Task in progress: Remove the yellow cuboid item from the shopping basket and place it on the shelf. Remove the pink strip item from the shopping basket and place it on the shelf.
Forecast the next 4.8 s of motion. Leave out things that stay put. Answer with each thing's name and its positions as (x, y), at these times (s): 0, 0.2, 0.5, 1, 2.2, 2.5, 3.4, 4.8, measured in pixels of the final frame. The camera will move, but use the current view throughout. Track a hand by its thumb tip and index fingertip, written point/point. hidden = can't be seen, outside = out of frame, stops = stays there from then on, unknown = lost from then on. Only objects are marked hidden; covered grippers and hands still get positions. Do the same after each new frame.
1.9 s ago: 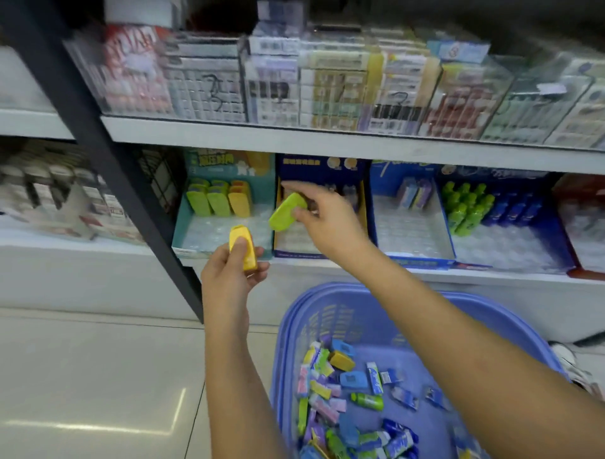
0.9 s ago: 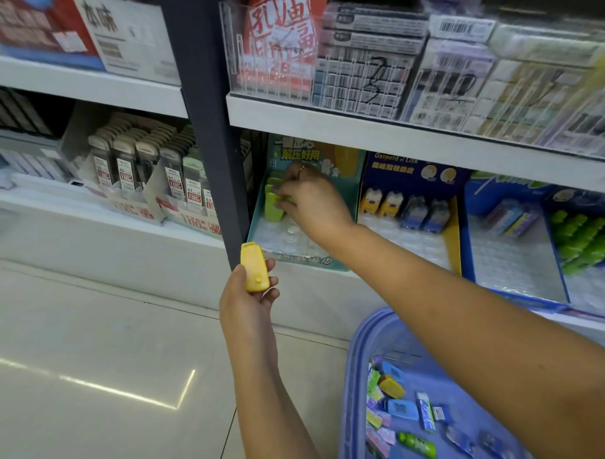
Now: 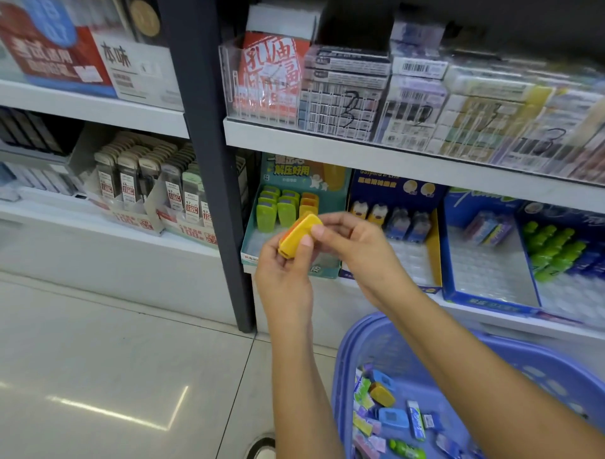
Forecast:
yellow cuboid eraser: (299, 235) (313, 216) (308, 221) stops
pink and blue strip eraser: hidden hidden hidden hidden hidden (467, 385) (523, 277) (520, 237)
pink and blue strip eraser: hidden hidden hidden hidden hidden (412, 408) (466, 308) (517, 277)
left hand: (306, 236)/(296, 229) (313, 247)/(294, 228) (329, 263)/(317, 252) (325, 256)/(317, 247) (368, 440)/(355, 422) (425, 389)/(439, 403) (490, 284)/(498, 301) (536, 292)/(516, 272)
right hand: (310, 231)/(310, 223) (317, 214)/(319, 201) (311, 215)/(309, 205) (308, 212)/(305, 207) (414, 439)/(414, 440) (475, 396)/(478, 383) (531, 279)/(532, 266) (532, 267)/(535, 257)

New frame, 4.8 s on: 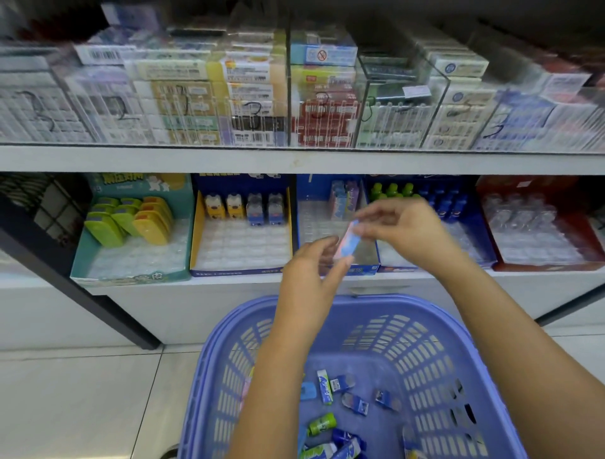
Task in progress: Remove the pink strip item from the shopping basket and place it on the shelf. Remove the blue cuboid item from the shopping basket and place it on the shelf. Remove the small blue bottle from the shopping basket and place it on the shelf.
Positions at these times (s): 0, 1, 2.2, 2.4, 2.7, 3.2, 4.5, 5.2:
pink and blue strip eraser: (347, 241) (340, 210) stops
small blue bottle with clear cap: (387, 399) (387, 399) (367, 371) (363, 349) (329, 273) (275, 218) hidden (276, 221)
small blue bottle with clear cap: (354, 403) (354, 403) (352, 388) (351, 386) (313, 304) (223, 259) (255, 218) (254, 222)
left hand: (354, 253)/(344, 237) (349, 268)/(355, 260) (345, 410)/(347, 395) (350, 395)/(352, 389) (327, 308)/(324, 313) (244, 263)/(234, 267) (263, 267)/(258, 251) (312, 314)/(309, 329)
right hand: (353, 230)/(352, 220) (345, 206)/(342, 195) (367, 376)/(365, 365) (367, 346)/(361, 339) (335, 272)/(334, 254) (277, 215)/(278, 204) (254, 217)/(259, 208) (331, 346)/(329, 335)

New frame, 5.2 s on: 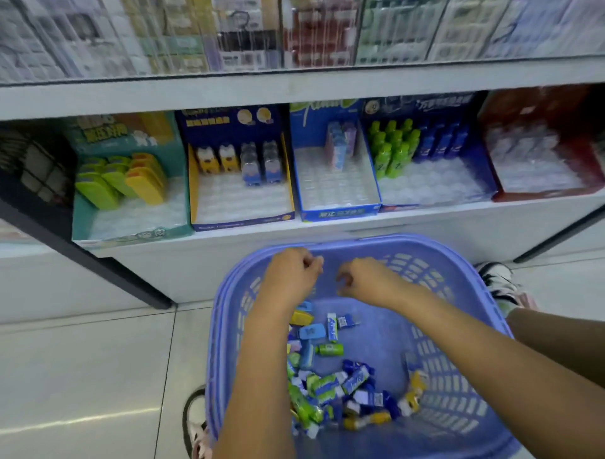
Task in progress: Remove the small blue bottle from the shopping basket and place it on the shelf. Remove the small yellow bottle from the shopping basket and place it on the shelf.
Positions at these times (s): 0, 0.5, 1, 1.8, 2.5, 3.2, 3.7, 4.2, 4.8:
small blue bottle with clear cap: (411, 362) (411, 362) (392, 351) (288, 216) (276, 176) (274, 182) stops
small blue bottle with clear cap: (348, 321) (348, 321) (348, 308) (256, 228) (221, 230) (244, 179) (242, 166) (249, 173) (251, 182)
left hand: (318, 259)/(316, 273) (341, 322)/(346, 313) (350, 317)/(348, 317) (280, 217)/(278, 236) (214, 212)/(230, 221) (250, 197)/(227, 175) (265, 220)/(255, 202) (265, 217)/(259, 200) (266, 209)/(270, 200)
right hand: (339, 288)/(335, 279) (384, 336)/(384, 328) (395, 338)/(401, 341) (288, 213)/(290, 203) (280, 172)/(279, 162) (245, 172)/(248, 160) (249, 159)/(242, 146) (251, 164)/(238, 160) (257, 176)/(242, 164)

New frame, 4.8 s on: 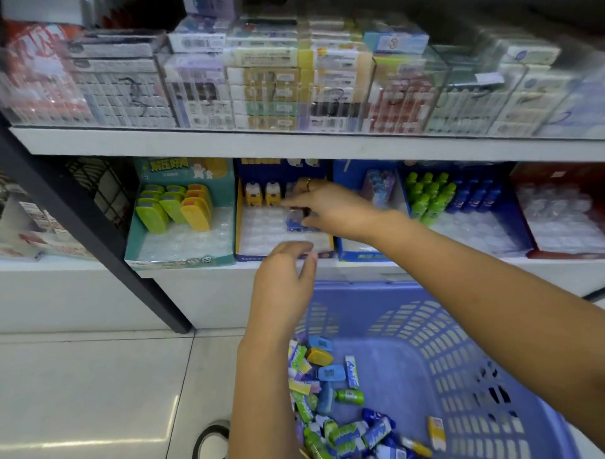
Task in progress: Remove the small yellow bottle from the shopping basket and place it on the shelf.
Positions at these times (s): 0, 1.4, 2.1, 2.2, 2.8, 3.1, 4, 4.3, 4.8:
small yellow bottle with white cap: (436, 433) (440, 447) (387, 327) (385, 315) (266, 195) (253, 200) stops
small yellow bottle with white cap: (415, 447) (409, 425) (357, 294) (337, 275) (230, 253) (236, 250) (268, 216) (274, 196) (274, 201)
left hand: (312, 249)/(314, 239) (408, 425)/(394, 425) (352, 294)/(356, 294) (332, 274)/(338, 273) (233, 251)/(241, 253) (236, 249)/(247, 244) (276, 224)/(259, 206) (305, 254)/(292, 237) (302, 253)/(292, 237)
right hand: (303, 215)/(289, 202) (433, 432)/(428, 427) (386, 331)/(376, 326) (380, 321)/(379, 313) (267, 195)/(270, 182) (255, 197)/(254, 183) (265, 207)/(271, 201) (275, 196)/(276, 186) (274, 195)/(276, 189)

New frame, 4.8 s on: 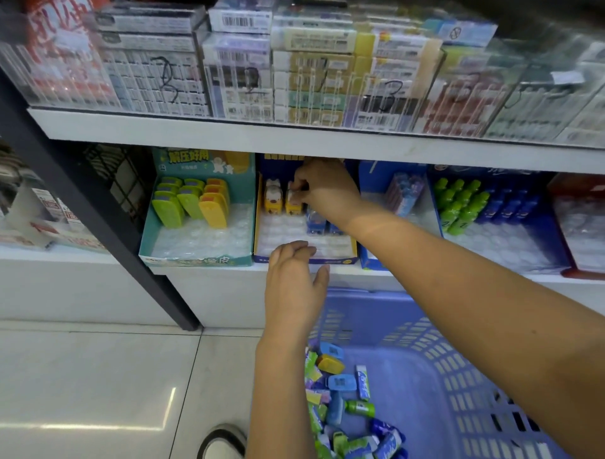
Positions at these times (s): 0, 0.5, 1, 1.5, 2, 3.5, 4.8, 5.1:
small yellow bottle with white cap: outside outside outside outside (416, 308) (272, 210) stops
small yellow bottle with white cap: outside outside outside (399, 429) (367, 309) (256, 240) (293, 207) (291, 209)
left hand: (323, 258)/(313, 239) (386, 385)/(378, 382) outside (397, 411)/(394, 419) (396, 289)/(399, 307) (263, 241)/(251, 229) (305, 256)/(305, 247) (348, 336)/(348, 352)
right hand: (295, 194)/(296, 187) (418, 389)/(426, 392) outside outside (399, 303)/(404, 304) (270, 206)/(275, 237) (303, 202)/(294, 191) (369, 333)/(369, 330)

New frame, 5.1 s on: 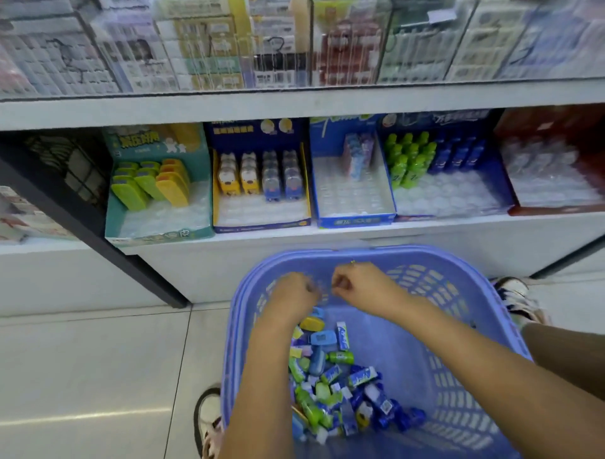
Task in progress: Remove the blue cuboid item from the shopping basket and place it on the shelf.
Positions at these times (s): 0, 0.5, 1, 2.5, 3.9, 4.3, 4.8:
blue cuboid eraser: (322, 338) (322, 337) (340, 309) (198, 171) (185, 165) (185, 165) hidden
blue cuboid eraser: (317, 361) (317, 341) (317, 322) (168, 224) (193, 179) stops
left hand: (314, 292)/(313, 305) (319, 358)/(316, 355) (321, 327)/(321, 330) (167, 225)/(176, 221) (224, 222)/(212, 221) (222, 221)/(204, 210) (218, 220)/(206, 210)
right hand: (333, 287)/(334, 285) (329, 339)/(324, 328) (343, 305)/(346, 313) (202, 155)/(202, 155) (188, 171)/(190, 163) (190, 173)/(191, 167) (195, 163)/(204, 166)

